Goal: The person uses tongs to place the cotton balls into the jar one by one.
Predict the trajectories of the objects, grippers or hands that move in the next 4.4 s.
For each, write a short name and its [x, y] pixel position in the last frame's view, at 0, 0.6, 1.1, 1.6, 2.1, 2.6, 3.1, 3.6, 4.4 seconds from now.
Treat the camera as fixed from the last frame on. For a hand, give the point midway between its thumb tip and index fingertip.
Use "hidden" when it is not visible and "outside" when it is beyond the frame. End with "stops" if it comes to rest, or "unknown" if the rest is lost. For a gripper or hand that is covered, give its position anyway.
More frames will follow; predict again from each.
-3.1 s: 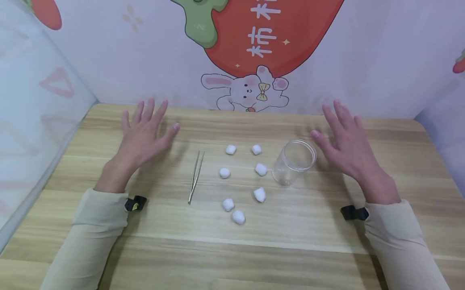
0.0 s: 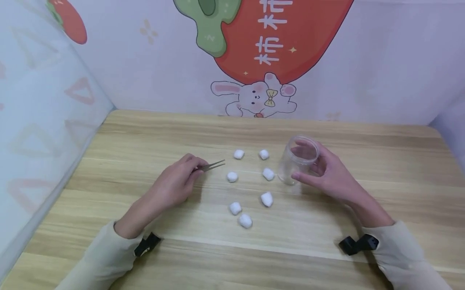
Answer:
metal tweezers: [206, 168] [215, 195] [220, 216] [221, 217] [223, 218] [224, 218] [225, 211] [224, 196] [229, 167]
white cotton ball: [246, 221] [246, 221] [246, 221] [246, 221] [246, 220] [246, 220] [248, 212] [248, 195] [254, 163]
left hand: [203, 170] [214, 199] [222, 220] [224, 220] [225, 221] [225, 222] [225, 216] [224, 200] [230, 171]

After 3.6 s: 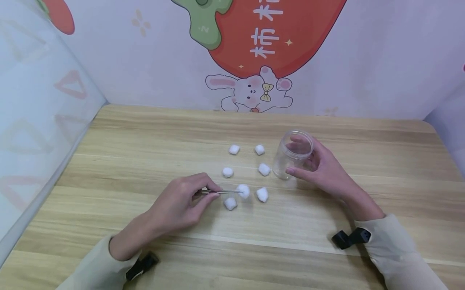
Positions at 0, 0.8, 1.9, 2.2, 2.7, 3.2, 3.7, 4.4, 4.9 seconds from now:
metal tweezers: [219, 192] [224, 163] [253, 135] [258, 134] [260, 136] [261, 136] [260, 140] [228, 158] [215, 174]
white cotton ball: [243, 191] [250, 158] [279, 132] [286, 131] [287, 134] [286, 154] stops
left hand: [219, 196] [226, 167] [254, 139] [259, 138] [261, 141] [263, 141] [262, 143] [231, 162] [218, 179]

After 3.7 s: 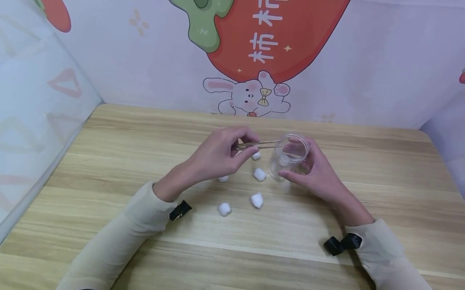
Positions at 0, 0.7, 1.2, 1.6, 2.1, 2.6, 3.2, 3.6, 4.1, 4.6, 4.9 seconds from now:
metal tweezers: [256, 145] [223, 163] [210, 179] [206, 189] [202, 203] [201, 206] [201, 206] [201, 205] [200, 201] [201, 189] [199, 176]
white cotton ball: [225, 209] [225, 209] [225, 209] [225, 209] [225, 209] [225, 209] [224, 210] [225, 209] [225, 204] [226, 191] [226, 175]
left hand: [259, 148] [226, 167] [213, 184] [208, 196] [203, 208] [203, 210] [204, 210] [205, 209] [203, 206] [202, 195] [201, 182]

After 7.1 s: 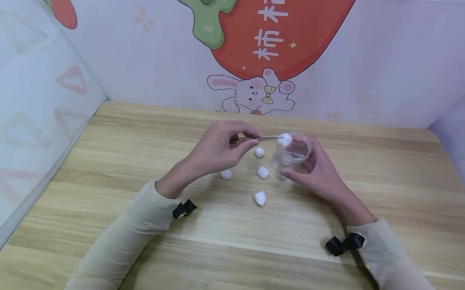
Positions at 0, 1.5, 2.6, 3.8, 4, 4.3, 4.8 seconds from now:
metal tweezers: [256, 139] [256, 144] [229, 155] [207, 174] stops
white cotton ball: [285, 139] [282, 169] stops
left hand: [260, 143] [260, 148] [232, 159] [210, 179] stops

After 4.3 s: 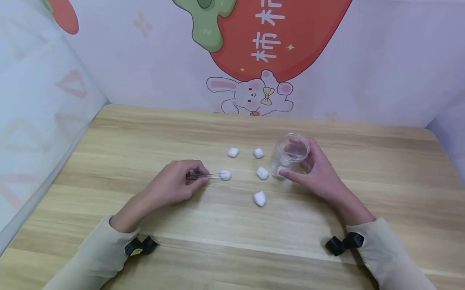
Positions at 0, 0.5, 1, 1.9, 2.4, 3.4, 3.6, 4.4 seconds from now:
metal tweezers: [206, 176] [206, 175] [206, 172] [210, 165] [211, 161] [236, 143] [240, 139] [256, 137]
white cotton ball: [225, 175] [226, 175] [226, 172] [232, 163] [234, 159] [261, 140] [265, 137] [280, 137]
left hand: [207, 181] [206, 179] [207, 177] [212, 171] [214, 166] [237, 148] [241, 145] [256, 142]

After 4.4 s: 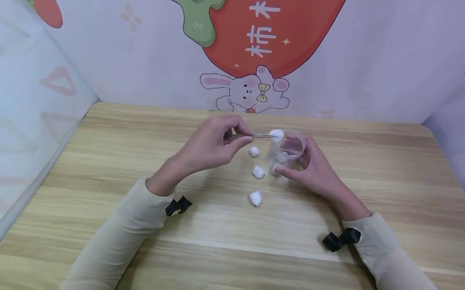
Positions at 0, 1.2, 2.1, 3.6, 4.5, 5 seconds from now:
metal tweezers: [251, 136] [254, 139] [248, 139] [212, 150] [209, 151] [209, 152]
white cotton ball: [276, 135] [279, 138] [272, 158] stops
left hand: [251, 141] [254, 144] [251, 143] [215, 153] [211, 154] [212, 155]

